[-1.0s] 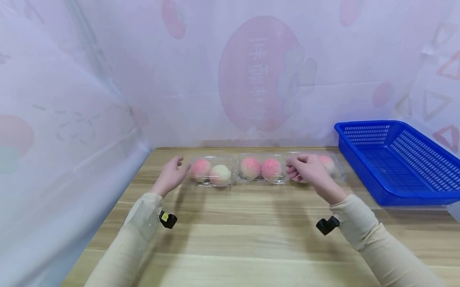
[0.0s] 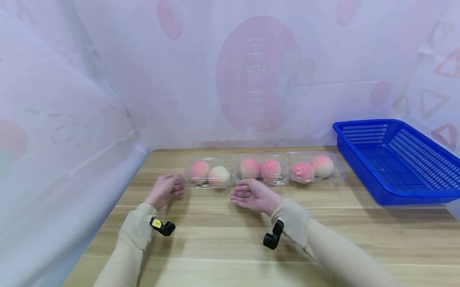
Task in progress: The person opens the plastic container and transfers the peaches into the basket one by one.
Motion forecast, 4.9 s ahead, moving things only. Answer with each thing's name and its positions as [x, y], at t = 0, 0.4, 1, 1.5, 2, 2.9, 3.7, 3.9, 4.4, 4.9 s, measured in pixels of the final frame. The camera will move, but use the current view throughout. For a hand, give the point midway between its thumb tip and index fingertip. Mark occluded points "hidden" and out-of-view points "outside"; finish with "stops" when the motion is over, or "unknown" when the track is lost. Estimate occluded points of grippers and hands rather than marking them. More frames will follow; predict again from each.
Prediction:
clear plastic clamshell container: [210, 173] [210, 173] [208, 175] [204, 176] [205, 172] [218, 176] [245, 196] [247, 199] [254, 207] [257, 211]
pale yellow and pink peach: [219, 177] [219, 177] [218, 179] [213, 180] [216, 175] [231, 179] [258, 197] [260, 203] [266, 212] [269, 215]
pink peach: [200, 171] [200, 171] [198, 174] [193, 174] [194, 170] [206, 173] [232, 192] [234, 196] [240, 204] [243, 207]
left hand: [177, 177] [178, 178] [177, 180] [171, 180] [172, 178] [183, 183] [208, 203] [212, 206] [218, 213] [223, 217]
right hand: [230, 185] [224, 184] [219, 186] [213, 188] [218, 184] [236, 189] [268, 212] [270, 218] [278, 227] [281, 231]

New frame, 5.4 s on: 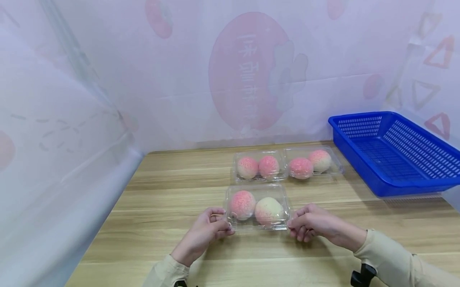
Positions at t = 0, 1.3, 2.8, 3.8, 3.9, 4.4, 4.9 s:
left hand: [222, 217] [232, 216] [231, 212] stops
right hand: [282, 227] [254, 215] [250, 214] stops

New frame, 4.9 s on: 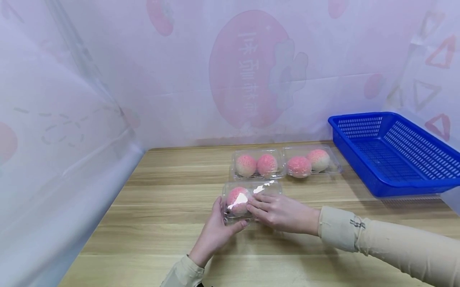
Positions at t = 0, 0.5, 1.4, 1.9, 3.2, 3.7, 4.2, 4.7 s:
right hand: [245, 212] [245, 209] [245, 211] [246, 211] [248, 203] [245, 200] [243, 180] [241, 164]

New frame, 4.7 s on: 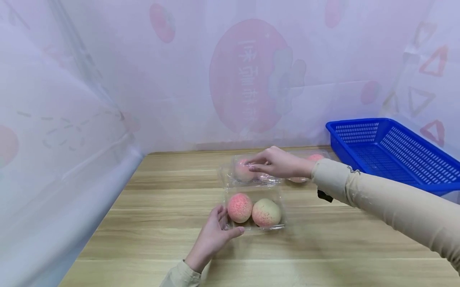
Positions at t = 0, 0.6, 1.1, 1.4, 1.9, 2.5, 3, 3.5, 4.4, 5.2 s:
left hand: [226, 216] [229, 220] [230, 223] stops
right hand: [241, 167] [243, 156] [245, 154] [244, 146] [251, 143] [268, 165] [282, 187] [272, 196] [268, 203] [261, 212]

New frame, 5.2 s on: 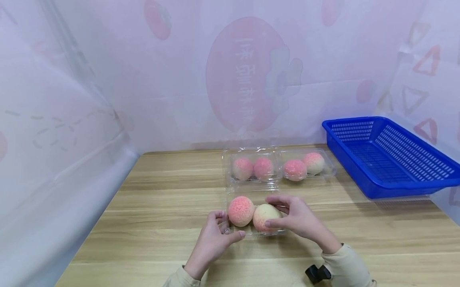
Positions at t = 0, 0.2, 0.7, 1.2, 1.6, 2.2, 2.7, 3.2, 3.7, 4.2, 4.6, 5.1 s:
pale yellow and pink peach: [267, 218] [267, 218] [266, 219] [265, 218] [266, 218] [266, 217] [266, 212] [267, 208] [267, 205] [267, 203] [268, 200] [271, 197]
right hand: [259, 211] [258, 211] [255, 215] [253, 216] [252, 217] [254, 214] [254, 208] [254, 204] [254, 201] [255, 198] [257, 195] [259, 192]

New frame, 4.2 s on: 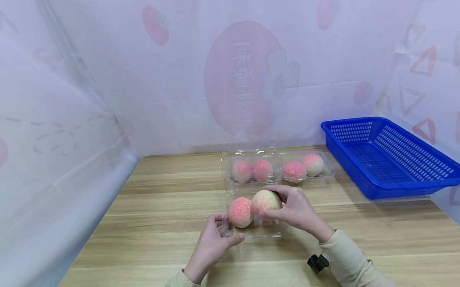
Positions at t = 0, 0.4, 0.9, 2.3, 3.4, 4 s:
pale yellow and pink peach: [267, 205] [268, 202] [270, 198] [284, 182] [296, 172] [305, 166]
right hand: [255, 200] [256, 197] [259, 194] [276, 177] [287, 168] [297, 161]

